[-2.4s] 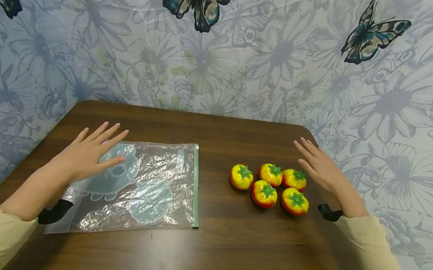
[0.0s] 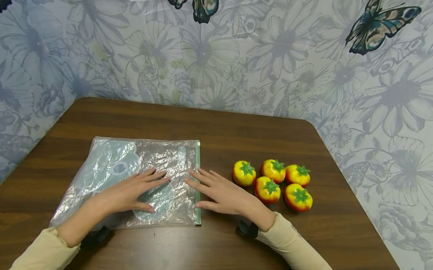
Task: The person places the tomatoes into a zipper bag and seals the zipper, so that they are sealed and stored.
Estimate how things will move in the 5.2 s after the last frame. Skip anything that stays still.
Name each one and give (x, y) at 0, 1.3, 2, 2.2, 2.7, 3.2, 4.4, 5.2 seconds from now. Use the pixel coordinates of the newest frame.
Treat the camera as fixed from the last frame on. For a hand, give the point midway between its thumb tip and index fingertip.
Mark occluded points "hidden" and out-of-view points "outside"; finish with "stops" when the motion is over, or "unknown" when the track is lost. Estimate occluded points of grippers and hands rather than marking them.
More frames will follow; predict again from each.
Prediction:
clear zipper bag with green seal: (133, 181) (130, 183) (130, 183) (130, 183) (130, 183) (128, 184) (129, 170) (141, 162)
left hand: (161, 196) (155, 197) (155, 197) (155, 197) (155, 197) (172, 180) (183, 201) (174, 179)

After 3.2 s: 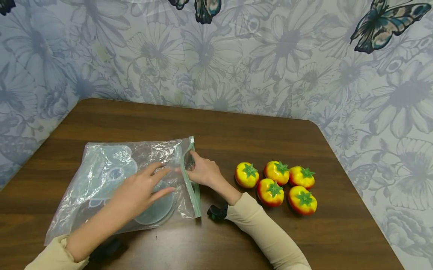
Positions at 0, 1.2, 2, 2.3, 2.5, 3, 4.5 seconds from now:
clear zipper bag with green seal: (130, 186) (131, 172) (143, 163) (144, 160) (141, 162) (139, 168) (139, 166)
left hand: (173, 182) (185, 203) (175, 181) (171, 174) (173, 179) (179, 184) (179, 183)
right hand: (183, 160) (187, 169) (195, 176) (196, 175) (199, 174) (201, 174) (313, 176)

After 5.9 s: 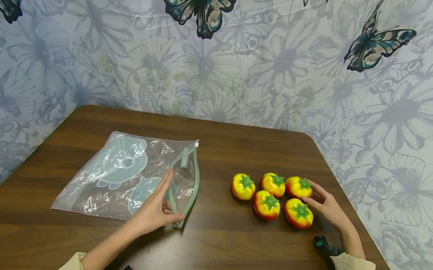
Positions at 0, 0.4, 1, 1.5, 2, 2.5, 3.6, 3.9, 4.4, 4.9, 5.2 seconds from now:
clear zipper bag with green seal: (133, 178) (133, 178) (132, 178) (131, 178) (131, 177) (130, 178) (125, 181) (125, 182) (120, 184) stops
yellow-red tomato: (298, 187) (300, 185) (299, 173) (266, 165) (221, 166) (194, 168) (184, 171) (184, 172) (176, 171) (171, 168) (166, 168)
right hand: (306, 190) (308, 188) (307, 175) (275, 168) (229, 168) (200, 169) (187, 173) (185, 173) (181, 172) (176, 173) (175, 173)

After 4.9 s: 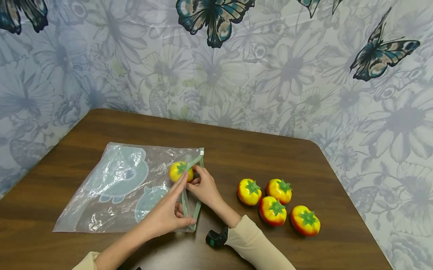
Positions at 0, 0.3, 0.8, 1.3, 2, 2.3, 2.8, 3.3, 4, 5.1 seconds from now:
yellow-red tomato: (181, 173) (177, 173) stops
yellow-red tomato: (305, 221) (305, 221) (305, 221) (305, 221) (305, 221) (305, 221) (305, 221) (305, 221) (304, 217) (308, 203)
right hand: (185, 177) (184, 177) (181, 174) (184, 177) (204, 180) (231, 178) (278, 173) (293, 182) (304, 215) (310, 203)

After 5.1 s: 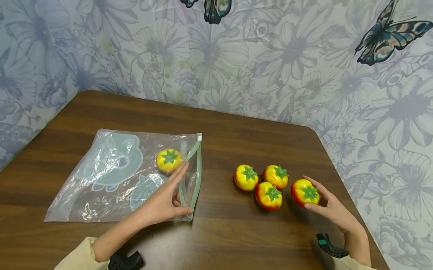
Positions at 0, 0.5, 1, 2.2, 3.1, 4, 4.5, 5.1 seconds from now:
yellow-red tomato: (305, 193) (298, 183) (275, 180) (205, 176) (194, 177) (187, 176) (181, 174) (172, 176)
right hand: (306, 191) (299, 183) (275, 180) (204, 175) (195, 177) (188, 178) (188, 175) (183, 179)

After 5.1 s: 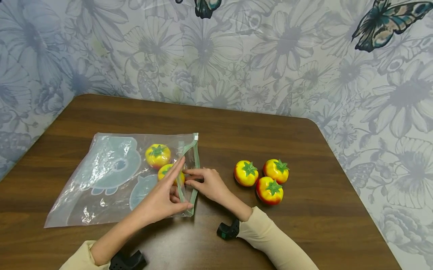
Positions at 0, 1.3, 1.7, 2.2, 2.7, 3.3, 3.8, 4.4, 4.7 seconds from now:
yellow-red tomato: (171, 176) (159, 181) stops
right hand: (183, 178) (202, 171) (222, 161) (259, 156) (277, 157) (286, 161) (281, 169) stops

